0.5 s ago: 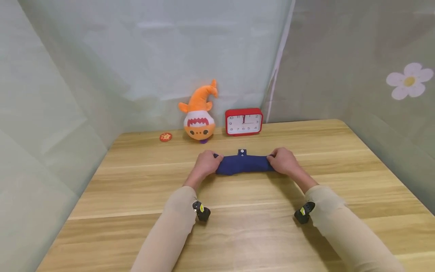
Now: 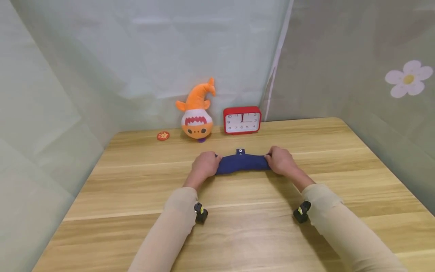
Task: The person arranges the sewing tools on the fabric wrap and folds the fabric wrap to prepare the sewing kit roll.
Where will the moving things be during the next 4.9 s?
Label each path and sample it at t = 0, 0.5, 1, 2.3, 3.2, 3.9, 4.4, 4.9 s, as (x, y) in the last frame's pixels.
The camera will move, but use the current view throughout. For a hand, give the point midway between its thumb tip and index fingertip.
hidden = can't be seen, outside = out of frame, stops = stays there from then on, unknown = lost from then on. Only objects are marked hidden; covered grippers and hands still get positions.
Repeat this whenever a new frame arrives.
left hand: (210, 158) (227, 155) (236, 160) (235, 162) (234, 162) (232, 161) (203, 162) (203, 161)
right hand: (260, 157) (261, 157) (252, 151) (237, 150) (236, 152) (261, 147) (264, 160) (265, 159)

